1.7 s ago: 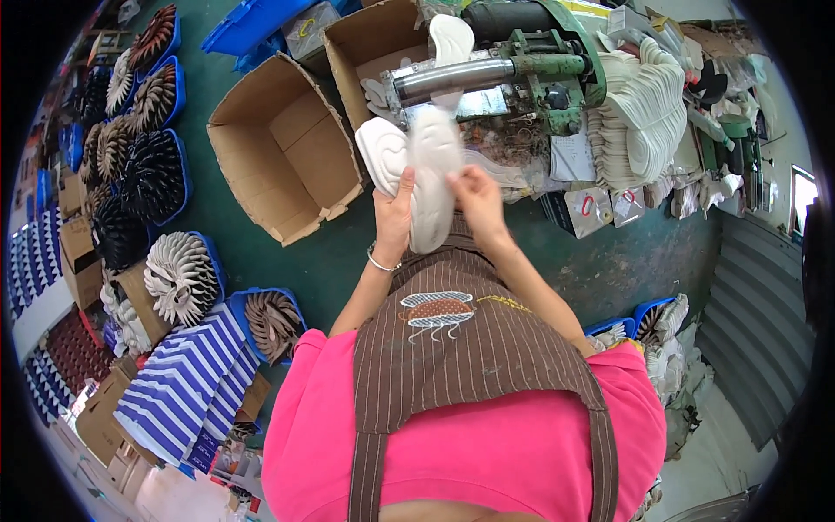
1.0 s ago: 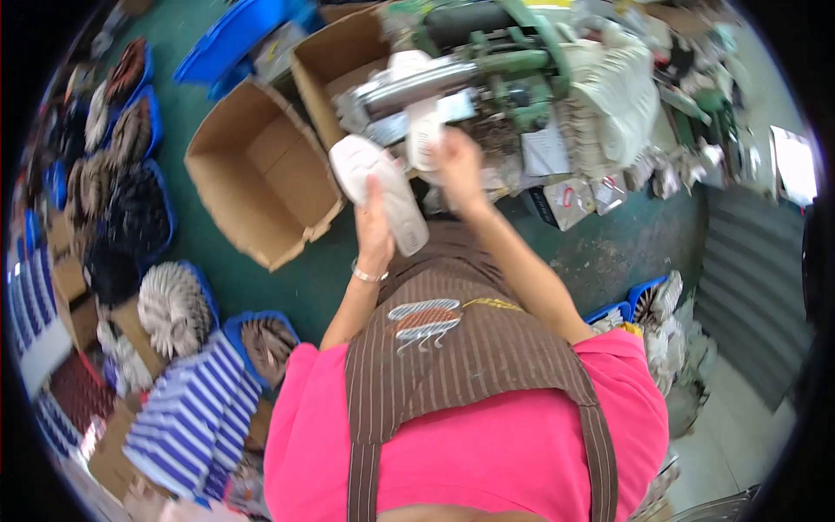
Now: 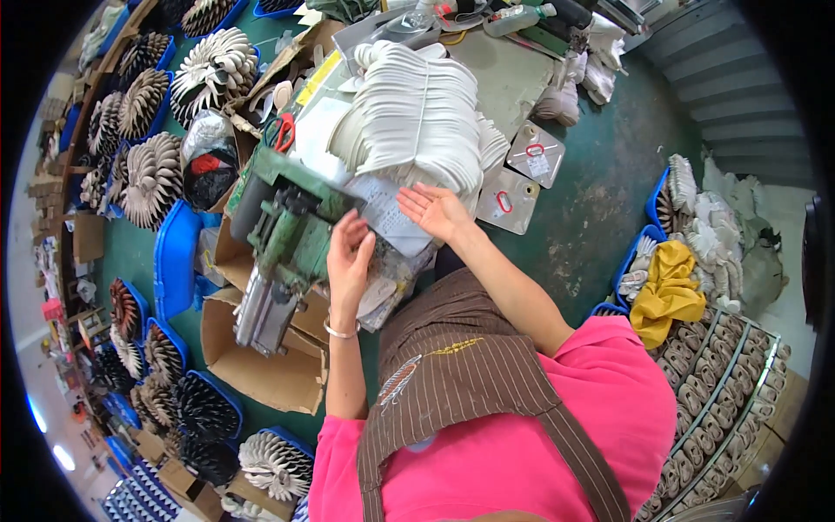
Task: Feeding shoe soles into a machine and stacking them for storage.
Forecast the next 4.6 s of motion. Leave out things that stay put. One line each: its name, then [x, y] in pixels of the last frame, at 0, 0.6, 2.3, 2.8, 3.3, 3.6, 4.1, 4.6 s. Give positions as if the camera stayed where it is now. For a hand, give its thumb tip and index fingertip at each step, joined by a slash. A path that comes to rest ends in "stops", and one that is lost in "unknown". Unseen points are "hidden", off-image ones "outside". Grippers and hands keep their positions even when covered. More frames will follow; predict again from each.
small tied bundle of white insoles: [417, 115] [429, 108] [500, 63] [509, 63] [497, 53] stops
large tied bundle of white insoles: [485, 144] [485, 144] [485, 144] [485, 144] [425, 162] [428, 167] [455, 172] [451, 148]
left hand: [371, 235]/[355, 211] [400, 85]/[382, 79] [511, 163]/[513, 140] [412, 150]/[387, 127] [394, 124]/[348, 106] [391, 133]/[351, 113] [416, 187]/[359, 143] [337, 175]/[333, 159]
right hand: [422, 186]/[413, 185] [422, 161]/[404, 173] [511, 76]/[498, 67] [524, 106]/[527, 102] [511, 153]/[500, 168] [525, 155]/[501, 164] [568, 129]/[537, 131] [588, 170]/[576, 112]

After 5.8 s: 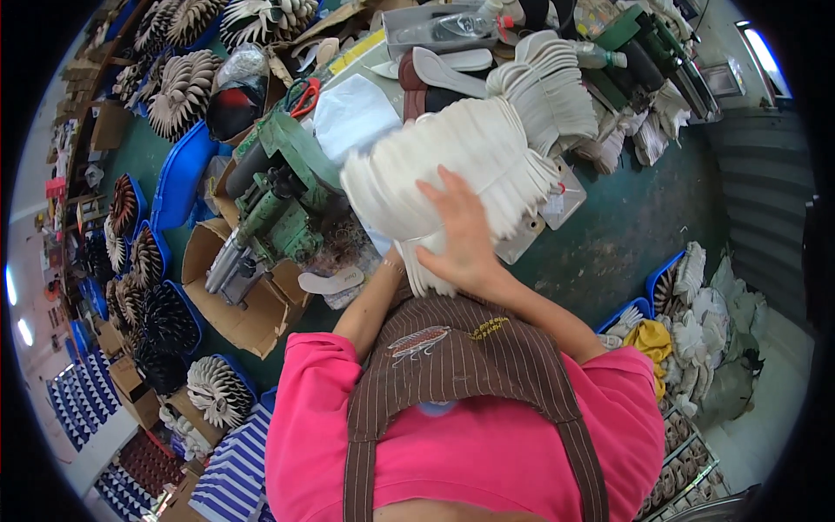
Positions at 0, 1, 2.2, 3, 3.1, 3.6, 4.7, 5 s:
thick stack of white embossed insoles: hidden hidden [457, 144] [238, 337] [226, 346] [220, 345] [229, 342] [226, 341]
handful of white insoles: hidden hidden hidden hidden hidden hidden [266, 309] [283, 287]
left hand: [408, 212]/[426, 212] [452, 182]/[432, 152] [372, 178]/[371, 142] [250, 366]/[226, 324] [242, 370]/[213, 329] [243, 364]/[209, 341] [232, 352]/[214, 347] [224, 356]/[216, 342]
right hand: [428, 248]/[433, 185] [458, 178]/[479, 116] [541, 174]/[483, 118] [256, 364]/[248, 314] [238, 373]/[232, 322] [238, 381]/[227, 334] [280, 334]/[276, 312] [288, 296]/[288, 281]

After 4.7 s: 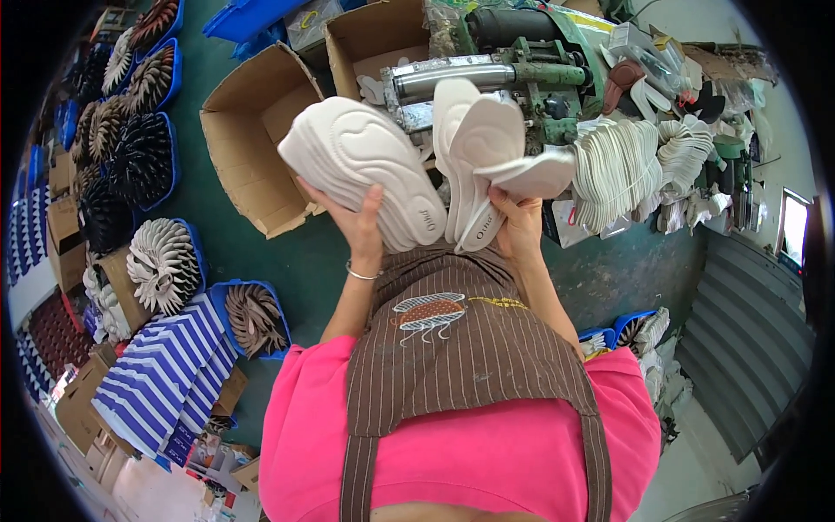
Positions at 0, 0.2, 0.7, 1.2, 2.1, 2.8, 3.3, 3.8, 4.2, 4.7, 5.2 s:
thick stack of white embossed insoles: [363, 172] [340, 172] [346, 182] [362, 186] [360, 170] [321, 182] [349, 170] [380, 166] [386, 160] [362, 153] [328, 174]
handful of white insoles: [485, 159] [478, 150] [493, 115] [466, 159] hidden hidden hidden hidden hidden hidden hidden
handful of white insoles: hidden hidden hidden hidden [448, 143] [453, 157] [446, 116] [462, 76] hidden hidden hidden
handful of white insoles: hidden hidden hidden hidden hidden hidden hidden hidden hidden [438, 149] [463, 146]
left hand: [378, 187]/[306, 173] [338, 190]/[300, 169] [324, 201]/[334, 176] [352, 204]/[349, 175] [385, 182]/[307, 170] [295, 187]/[317, 164] [320, 178]/[348, 152] [385, 185]/[351, 159] [416, 190]/[354, 151] [409, 180]/[355, 151] [332, 177]/[314, 157]
right hand: [488, 198]/[500, 171] [483, 162]/[489, 148] [484, 139]/[482, 130] [468, 166]/[458, 159] [456, 176]/[458, 149] [440, 167]/[446, 139] [445, 138]/[448, 113] [416, 179]/[429, 142] [428, 190]/[443, 150] [452, 167]/[468, 141] [476, 154]/[480, 140]

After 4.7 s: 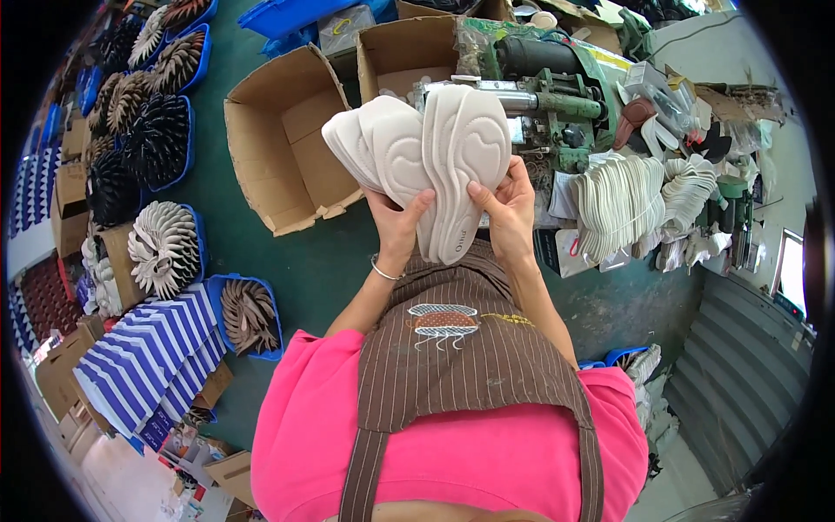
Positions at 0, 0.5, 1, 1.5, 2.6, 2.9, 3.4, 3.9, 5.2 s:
thick stack of white embossed insoles: [389, 159] [351, 177] [376, 184] [388, 174] [372, 187] [399, 186] [376, 175] [393, 186] [407, 177]
handful of white insoles: [463, 163] [482, 165] [486, 144] [460, 96] hidden hidden hidden hidden hidden
left hand: [430, 190]/[380, 157] [356, 179]/[339, 158] [382, 194]/[361, 165] [412, 185]/[359, 162] [358, 189]/[385, 165] [400, 195]/[404, 171] [394, 174]/[394, 153] [390, 191]/[399, 170] [441, 183]/[421, 168]
right hand: [473, 182]/[489, 159] [492, 175]/[497, 162] [492, 157]/[494, 147] [433, 198]/[451, 156] [484, 165]/[485, 155] [464, 151]/[454, 151] [476, 194]/[485, 178] [495, 179]/[503, 163] [485, 166]/[483, 164]

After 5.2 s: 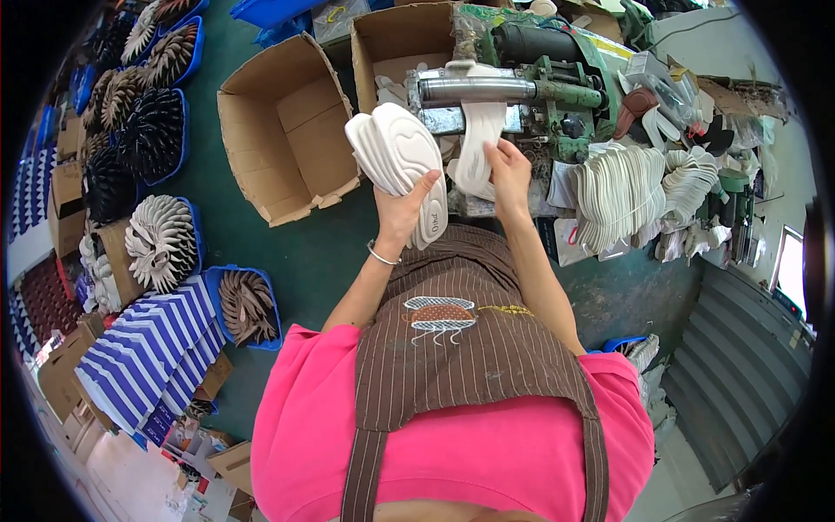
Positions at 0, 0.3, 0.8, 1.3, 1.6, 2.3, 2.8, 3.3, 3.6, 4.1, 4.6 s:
thick stack of white embossed insoles: [402, 167] [393, 173] [393, 176] [394, 175] [389, 172] [372, 184] [380, 196] [445, 215] [480, 188] [469, 175] [500, 175]
left hand: [436, 173]/[416, 158] [430, 172]/[413, 160] [418, 166]/[412, 156] [405, 163]/[398, 154] [396, 168]/[393, 154] [337, 177]/[375, 150] [356, 172]/[385, 156] [406, 185]/[409, 182] [448, 173]/[445, 168] [443, 169]/[425, 168] [532, 200]/[521, 190]
right hand: [482, 155]/[480, 153] [488, 164]/[488, 166] [475, 150]/[473, 145] [469, 158]/[465, 158] [432, 199]/[431, 196] [457, 180]/[462, 177] [399, 212]/[400, 213] [474, 226]/[483, 231] [513, 201]/[529, 202] [613, 203]/[649, 184] [609, 205]/[642, 174]

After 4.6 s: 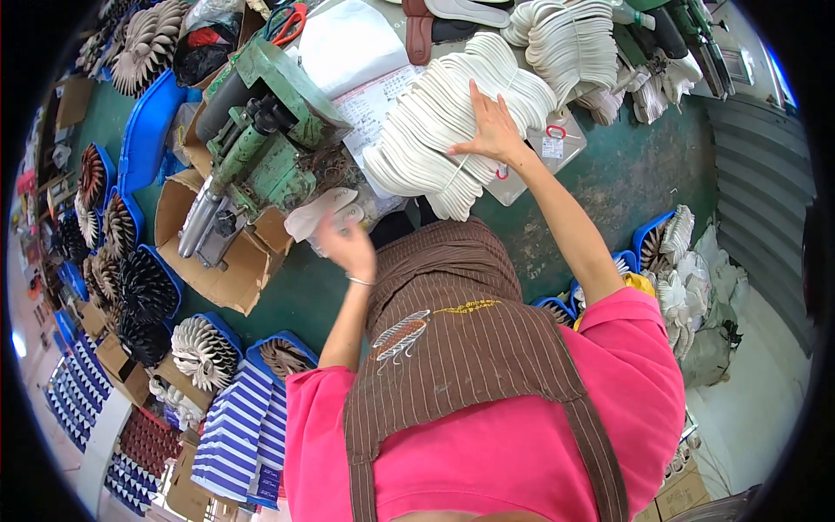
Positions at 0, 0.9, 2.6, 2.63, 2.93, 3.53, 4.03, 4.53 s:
stack of white embossed insoles: hidden [448, 72] [203, 318] [204, 317] [206, 324] [205, 300] [195, 293] [202, 308]
left hand: [348, 222]/[331, 223] [422, 173]/[394, 143] [203, 330]/[200, 311] [203, 330]/[202, 312] [191, 342]/[199, 311] [196, 316]/[196, 284] [215, 308]/[192, 297] [207, 309]/[192, 303]
right hand: [449, 154]/[474, 79] [439, 121]/[491, 69] [274, 265]/[271, 246] [269, 255]/[267, 237] [257, 271]/[242, 249] [205, 283]/[216, 272] [218, 320]/[213, 287] [249, 289]/[242, 270]

